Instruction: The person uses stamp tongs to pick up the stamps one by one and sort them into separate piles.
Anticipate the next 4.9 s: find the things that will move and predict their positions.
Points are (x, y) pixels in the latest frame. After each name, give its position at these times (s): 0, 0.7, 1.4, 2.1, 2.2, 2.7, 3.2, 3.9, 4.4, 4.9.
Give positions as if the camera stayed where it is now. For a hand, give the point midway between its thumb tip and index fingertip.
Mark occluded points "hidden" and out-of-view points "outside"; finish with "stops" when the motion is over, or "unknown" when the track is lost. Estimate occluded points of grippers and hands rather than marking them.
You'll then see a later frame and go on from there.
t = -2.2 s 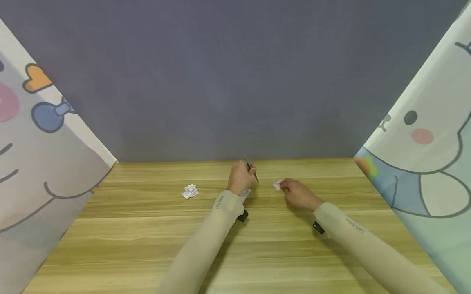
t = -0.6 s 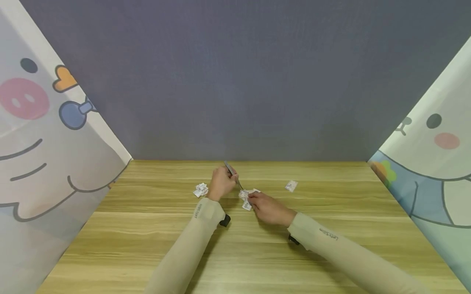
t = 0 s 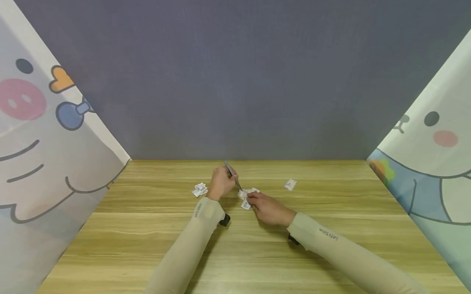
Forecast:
metal stamp tongs: (234, 176) (237, 178) (242, 168) (275, 168) (276, 169) (280, 172) (275, 172) (247, 167) (237, 174) (242, 174)
pale pinkish stamp: (243, 194) (246, 195) (256, 185) (286, 183) (287, 183) (288, 185) (286, 183) hidden hidden hidden
left hand: (236, 178) (239, 179) (247, 171) (279, 170) (281, 170) (283, 174) (278, 173) (251, 170) (241, 177) (246, 178)
right hand: (249, 205) (249, 205) (269, 191) (294, 187) (295, 187) (292, 190) (293, 189) (280, 189) (255, 207) (255, 210)

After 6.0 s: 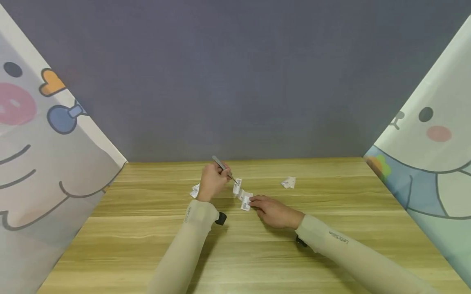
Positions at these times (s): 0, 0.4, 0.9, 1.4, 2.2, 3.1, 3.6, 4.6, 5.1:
metal stamp tongs: (223, 167) (200, 169) (186, 174) (186, 175) (189, 170) (228, 178) (239, 179) (239, 181) (222, 176)
white stamp with dark print: (237, 186) (214, 187) (200, 190) (198, 189) (198, 190) hidden hidden hidden hidden
white stamp with dark print: (246, 205) (246, 205) (246, 205) (246, 205) (246, 205) (246, 205) (246, 205) (246, 204) (233, 195)
left hand: (227, 171) (203, 172) (187, 177) (187, 179) (190, 171) (232, 182) (243, 184) (244, 187) (226, 180)
right hand: (252, 210) (252, 210) (233, 203) (199, 202) (207, 194) (254, 211) (253, 214) stops

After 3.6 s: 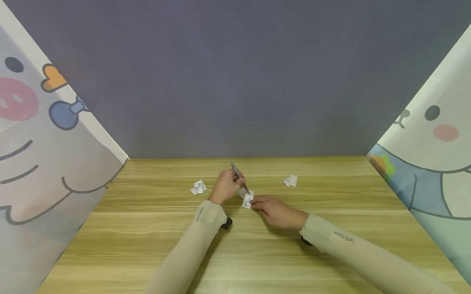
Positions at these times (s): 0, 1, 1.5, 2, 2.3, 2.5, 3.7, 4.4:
metal stamp tongs: (240, 177) (240, 179) (223, 174) (194, 168) (186, 169) (184, 169) (184, 169) (210, 172)
white stamp with dark print: (247, 203) (247, 202) (234, 193) (209, 186) (201, 187) (199, 187) (198, 187) hidden
left hand: (244, 182) (245, 185) (227, 177) (197, 171) (189, 172) (188, 172) (184, 169) (214, 175)
right hand: (254, 212) (255, 213) (254, 213) (252, 213) (249, 210) (243, 204) (201, 201) (247, 192)

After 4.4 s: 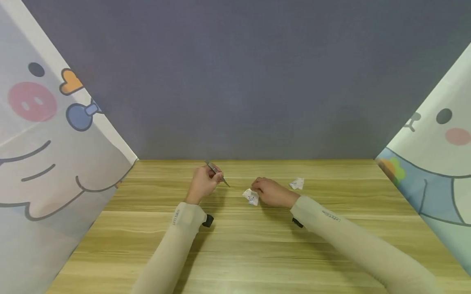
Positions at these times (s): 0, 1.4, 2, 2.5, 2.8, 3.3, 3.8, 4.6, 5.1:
metal stamp tongs: (217, 173) (244, 179) (247, 178) (263, 168) (273, 167) (284, 168) (287, 173) (273, 168) (259, 169)
pale printed stamp: (253, 199) (253, 199) (255, 196) (273, 187) (282, 186) (292, 186) stops
left hand: (220, 176) (249, 183) (250, 180) (268, 172) (278, 171) (288, 171) (290, 174) (275, 169) (263, 172)
right hand: (253, 193) (258, 211) (263, 208) (282, 193) (294, 191) (302, 193) (294, 197) (292, 197) (275, 197)

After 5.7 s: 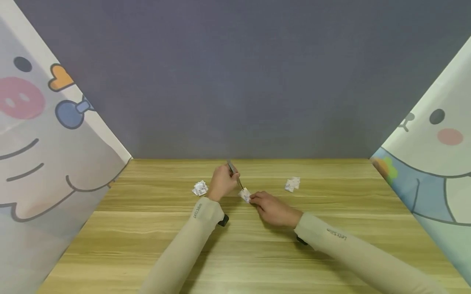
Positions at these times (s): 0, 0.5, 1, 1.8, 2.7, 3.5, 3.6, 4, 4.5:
metal stamp tongs: (235, 174) (235, 175) (236, 177) (239, 177) (248, 165) (271, 168) (273, 168) (277, 172) (272, 171)
cream printed stamp: (246, 196) (246, 196) (246, 196) (246, 196) (258, 184) (284, 186) stops
left hand: (238, 177) (237, 178) (238, 180) (241, 183) (253, 170) (277, 172) (279, 172) (282, 173) (276, 172)
right hand: (253, 207) (252, 208) (252, 209) (252, 209) (263, 190) (288, 185) (290, 186) (290, 193) (290, 195)

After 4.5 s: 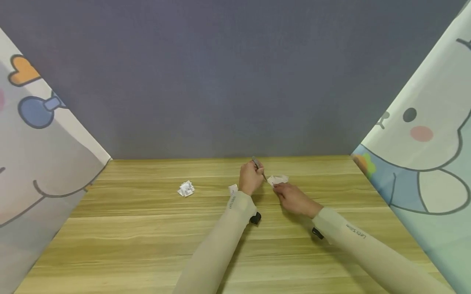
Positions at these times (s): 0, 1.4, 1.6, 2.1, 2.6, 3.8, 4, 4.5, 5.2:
metal stamp tongs: (260, 169) (222, 170) (223, 171) (225, 171) (225, 171) (258, 160) (264, 161) (270, 165) (264, 167)
pale stamp with purple print: (233, 189) (233, 189) (233, 189) (235, 190) (234, 190) (277, 185) stops
left hand: (263, 170) (225, 172) (226, 173) (228, 174) (228, 174) (262, 162) (269, 163) (275, 165) (266, 168)
right hand: (277, 193) (244, 202) (242, 204) (241, 205) (242, 206) (272, 186) (276, 188) (280, 193) (278, 194)

